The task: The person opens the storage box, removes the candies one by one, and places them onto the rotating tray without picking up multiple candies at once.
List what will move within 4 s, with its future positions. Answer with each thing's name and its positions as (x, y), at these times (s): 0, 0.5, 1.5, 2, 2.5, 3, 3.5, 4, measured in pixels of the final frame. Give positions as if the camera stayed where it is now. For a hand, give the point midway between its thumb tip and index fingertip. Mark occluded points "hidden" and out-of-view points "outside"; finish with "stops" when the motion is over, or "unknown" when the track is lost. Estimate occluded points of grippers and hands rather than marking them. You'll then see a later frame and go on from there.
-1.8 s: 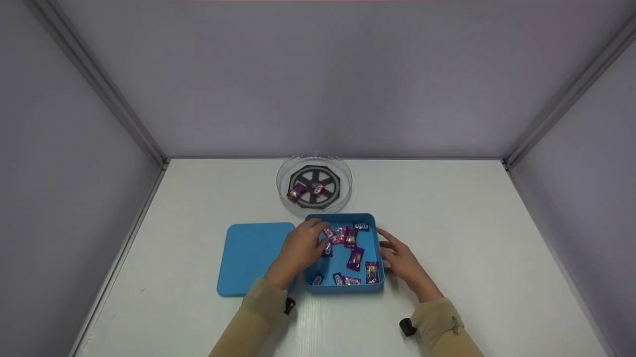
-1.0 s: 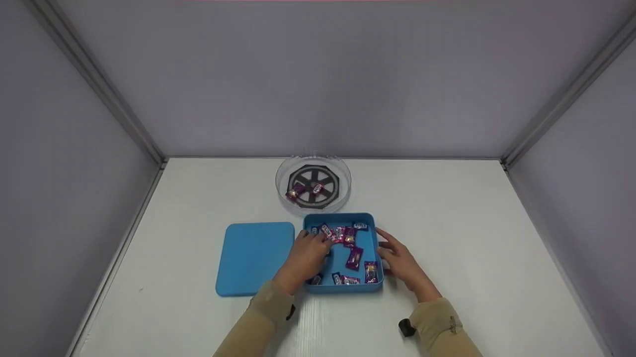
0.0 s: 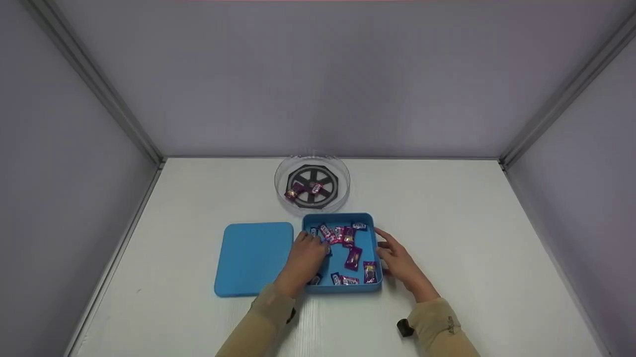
large purple wrapped candy: hidden hidden hidden hidden (315, 242) (308, 228) (298, 210) (300, 202)
left hand: (321, 248) (318, 251) (327, 255) (327, 250) (320, 241) (310, 230) (295, 210) (296, 201)

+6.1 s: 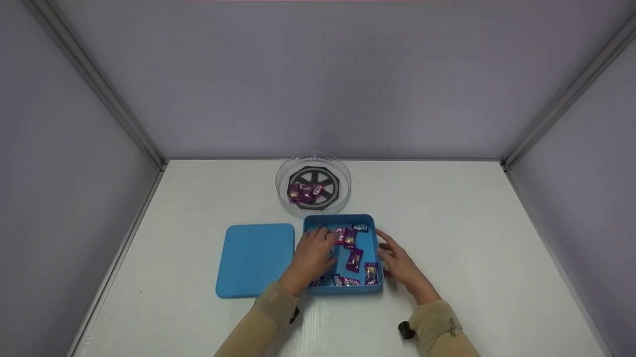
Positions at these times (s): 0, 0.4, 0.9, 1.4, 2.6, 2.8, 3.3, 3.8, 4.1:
small blue wrapped candy: hidden hidden hidden hidden (328, 243) (326, 237) (307, 220) (298, 207) (297, 203)
left hand: (335, 244) (327, 247) (326, 248) (326, 250) (328, 243) (326, 239) (301, 217) (290, 204) (291, 202)

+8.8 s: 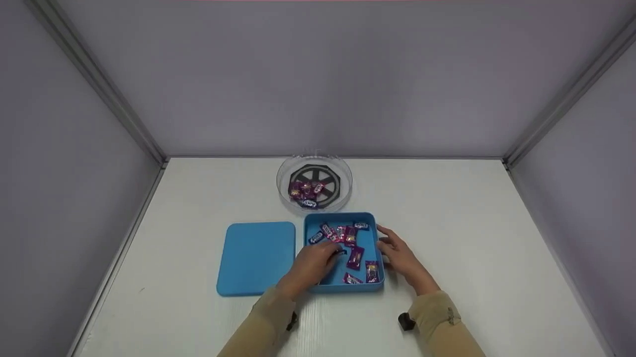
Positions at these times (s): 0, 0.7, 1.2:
small blue wrapped candy: (342, 251) (337, 244) (321, 228)
left hand: (340, 253) (338, 244) (317, 228)

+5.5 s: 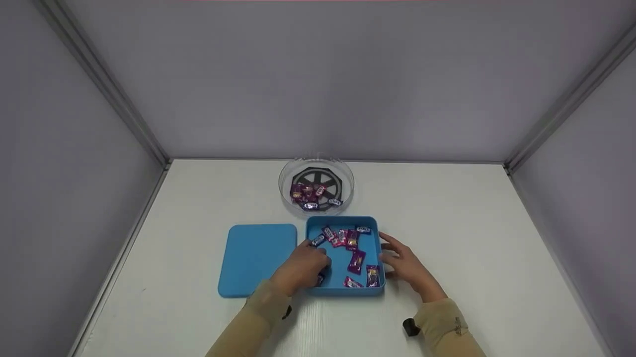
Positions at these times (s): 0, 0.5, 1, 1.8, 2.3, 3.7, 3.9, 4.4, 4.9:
small blue wrapped candy: (320, 280) (322, 277) (324, 275) (325, 271) (327, 266) (312, 237) (308, 228) (305, 214) (309, 206)
left hand: (321, 271) (320, 269) (322, 271) (322, 267) (330, 262) (309, 238) (303, 229) (300, 214) (304, 206)

